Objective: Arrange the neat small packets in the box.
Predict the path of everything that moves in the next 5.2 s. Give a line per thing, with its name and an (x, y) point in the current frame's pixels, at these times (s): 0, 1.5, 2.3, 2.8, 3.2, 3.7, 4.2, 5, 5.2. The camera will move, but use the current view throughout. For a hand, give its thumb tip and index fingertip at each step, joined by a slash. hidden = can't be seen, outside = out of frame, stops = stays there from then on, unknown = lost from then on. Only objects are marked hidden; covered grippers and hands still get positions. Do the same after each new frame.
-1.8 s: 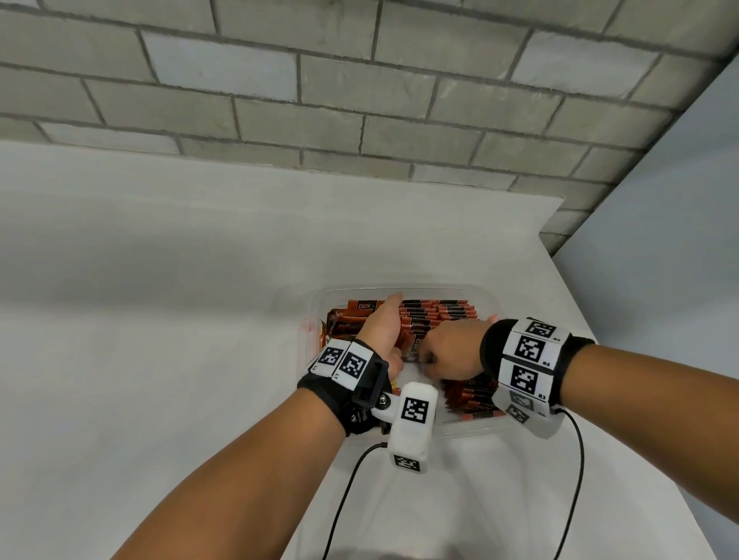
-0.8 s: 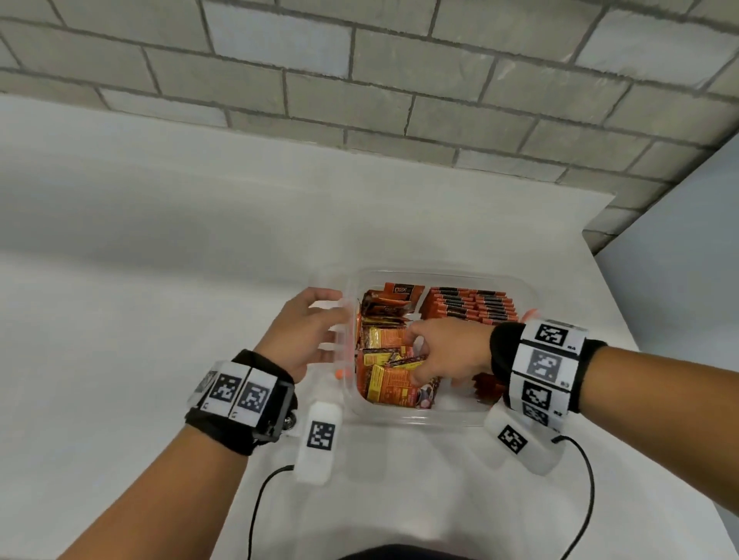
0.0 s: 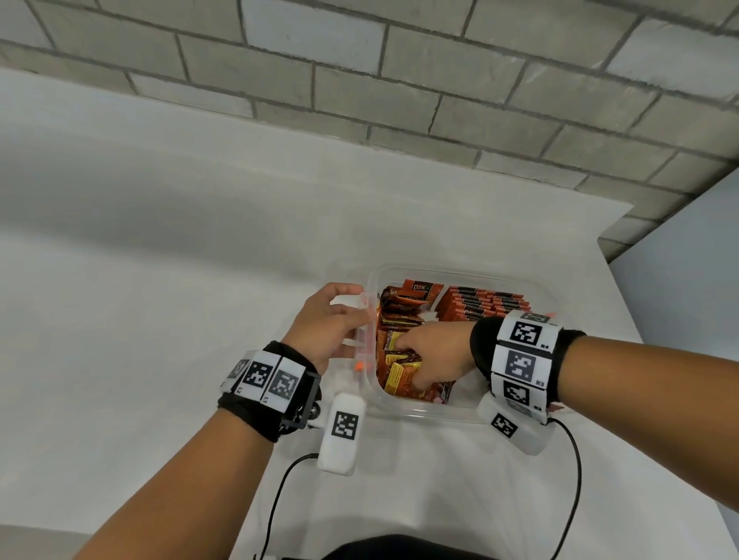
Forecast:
bunch of orange coffee packets: (401, 364) (453, 298) (445, 294) (447, 296) (449, 308) (455, 301) (460, 294) (464, 315) (466, 309)
left hand: (371, 311)/(365, 288) (461, 313)/(481, 283) (449, 297)/(450, 280) (446, 306)/(449, 285) (444, 306)/(442, 288) (432, 299)/(434, 285) (436, 286)/(446, 279) (454, 295)/(457, 299) (434, 273)/(462, 291)
right hand: (406, 379)/(389, 338) (466, 288)/(463, 232) (487, 308)/(482, 285) (485, 300)/(475, 284) (481, 321)/(467, 303) (502, 315)/(496, 296) (494, 305)/(486, 283) (493, 319)/(477, 298) (494, 312)/(479, 291)

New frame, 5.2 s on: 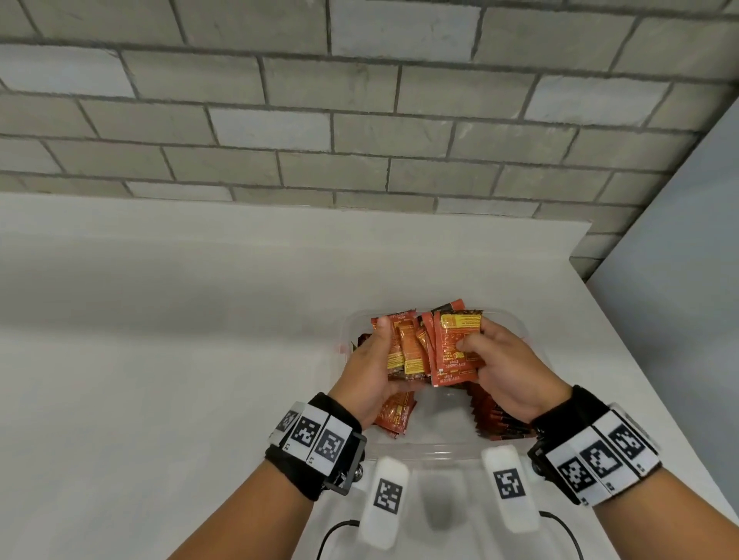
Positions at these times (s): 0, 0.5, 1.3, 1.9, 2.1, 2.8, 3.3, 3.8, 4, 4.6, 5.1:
bunch of orange coffee packets: (426, 345) (417, 348) (416, 350) (414, 335) (415, 335) (397, 334) (354, 328) (348, 332) (346, 334) (346, 334) (359, 338)
orange and black coffee packet: hidden hidden hidden hidden hidden hidden (434, 342) (441, 371) stops
left hand: (388, 316)/(422, 329) (439, 336)/(446, 322) (431, 336)/(442, 332) (427, 313)/(445, 316) (420, 335)/(435, 327) (406, 333)/(413, 304) (375, 319)/(368, 300) (363, 321)/(362, 307) (361, 321)/(363, 313) (361, 320)/(363, 314) (372, 327)/(378, 318)
right hand: (453, 344)/(435, 327) (417, 343)/(396, 323) (398, 396)/(394, 281) (398, 378)/(402, 265) (394, 361)/(412, 265) (410, 372)/(405, 342) (448, 337)/(446, 331) (457, 364)/(457, 363) (461, 367)/(462, 368) (463, 362)/(465, 358) (444, 358)/(454, 350)

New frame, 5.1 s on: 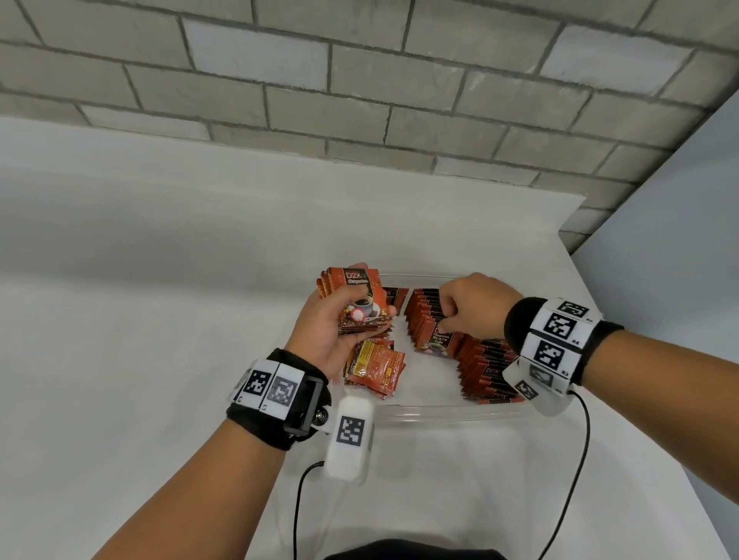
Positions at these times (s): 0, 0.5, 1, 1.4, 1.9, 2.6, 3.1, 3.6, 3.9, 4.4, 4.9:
bunch of orange coffee packets: (354, 298) (384, 308) (354, 298) (357, 297) (358, 297) (375, 305) (374, 301) (382, 302) (363, 299) stops
orange and black coffee packet: hidden (398, 309) (435, 317) (440, 339) (435, 343) (441, 340) (441, 340) (441, 340) hidden hidden hidden
orange and black coffee packet: hidden hidden hidden hidden hidden (388, 307) (406, 280) (416, 311) (445, 332) (433, 345) (436, 345)
left hand: (369, 288)/(376, 279) (401, 308)/(409, 274) (384, 293)/(377, 274) (382, 290)/(376, 266) (381, 289)/(377, 269) (406, 310)/(399, 271) (377, 265)/(399, 268) (419, 317)/(416, 276) (388, 287)/(384, 280) stops
right hand: (438, 323)/(448, 315) (418, 298)/(409, 261) (442, 303)/(441, 301) (452, 329)/(446, 331) (454, 328)/(450, 330) (418, 284)/(417, 273) (416, 289)/(423, 288) (417, 294)/(404, 267) (455, 324)/(452, 315) (446, 339)/(447, 335) (453, 341)/(458, 338)

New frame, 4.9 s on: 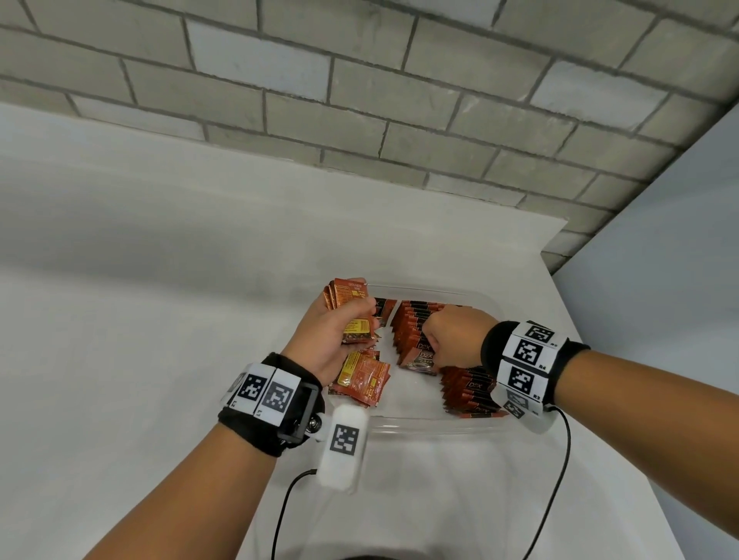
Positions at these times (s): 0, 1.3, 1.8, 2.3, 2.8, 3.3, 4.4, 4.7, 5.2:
bunch of orange coffee packets: (351, 309) (377, 318) (363, 304) (363, 308) (340, 303) (339, 303) (377, 330) (377, 326) (379, 314)
orange and black coffee packet: hidden (406, 304) (393, 307) (416, 299) (420, 361) (421, 361) (431, 367) stops
left hand: (374, 298)/(371, 290) (388, 290)/(399, 288) (395, 311)/(396, 280) (398, 301)/(387, 272) (360, 290)/(353, 267) (357, 290)/(352, 267) (409, 314)/(417, 300) (403, 311)/(405, 295) (408, 310)/(403, 281)
right hand: (438, 354)/(443, 351) (422, 319)/(433, 311) (414, 314)/(415, 291) (429, 300)/(429, 287) (431, 353)/(422, 350) (431, 349)/(429, 346) (422, 325)/(420, 311) (416, 351)/(422, 342) (430, 323)/(429, 317)

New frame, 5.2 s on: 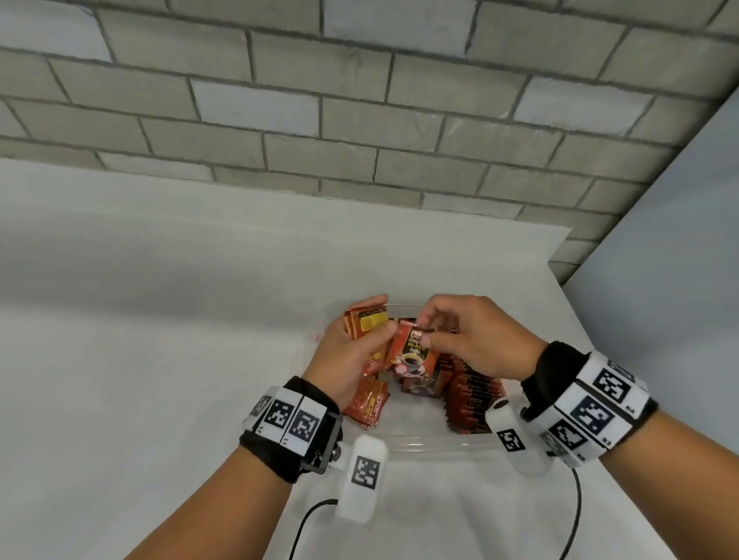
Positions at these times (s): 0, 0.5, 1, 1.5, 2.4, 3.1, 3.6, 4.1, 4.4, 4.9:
bunch of orange coffee packets: (368, 331) (349, 330) (348, 330) (347, 329) (355, 331) (361, 325) (334, 321) (337, 323) (338, 325) (350, 331)
orange and black coffee packet: (412, 350) (420, 378) (419, 382) (420, 384) (422, 382) (422, 382) hidden hidden hidden hidden
orange and black coffee packet: hidden hidden hidden hidden (390, 320) (390, 338) (420, 381) (424, 386) stops
left hand: (396, 326)/(390, 298) (365, 312)/(363, 295) (363, 312)/(363, 296) (357, 305)/(365, 301) (359, 302)/(379, 303) (396, 340)/(392, 301) (357, 308)/(355, 305) (351, 303)/(354, 296) (351, 304)/(354, 297) (356, 315)/(368, 309)
right hand: (418, 338)/(416, 331) (434, 378)/(436, 376) (432, 392)/(437, 378) (430, 379)/(437, 365) (406, 299)/(399, 291) (400, 322)/(384, 293) (435, 373)/(434, 369) (445, 368)/(447, 375) (439, 373)/(443, 373) (418, 334)/(427, 328)

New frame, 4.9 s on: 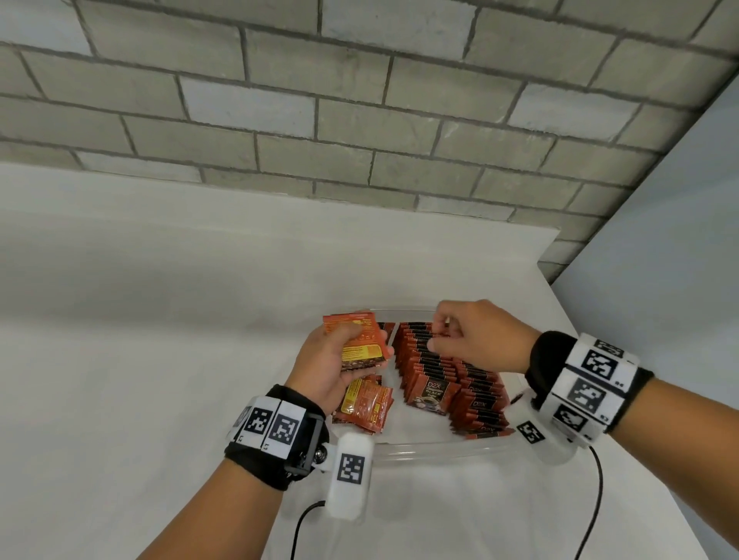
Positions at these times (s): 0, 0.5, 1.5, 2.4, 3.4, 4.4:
bunch of orange coffee packets: (356, 339) (371, 350) (361, 338) (354, 340) (414, 342) (441, 406)
orange and black coffee packet: hidden (414, 311) (416, 340) (427, 399) (443, 401) hidden
left hand: (362, 323)/(374, 316) (381, 314)/(399, 327) (387, 329)/(383, 305) (365, 320)/(370, 308) (402, 330)/(398, 317) (402, 321)/(402, 335)
right hand: (425, 341)/(433, 335) (422, 322)/(432, 315) (429, 338)/(423, 328) (436, 382)/(429, 377) (428, 358)/(428, 352) (435, 389)/(429, 377)

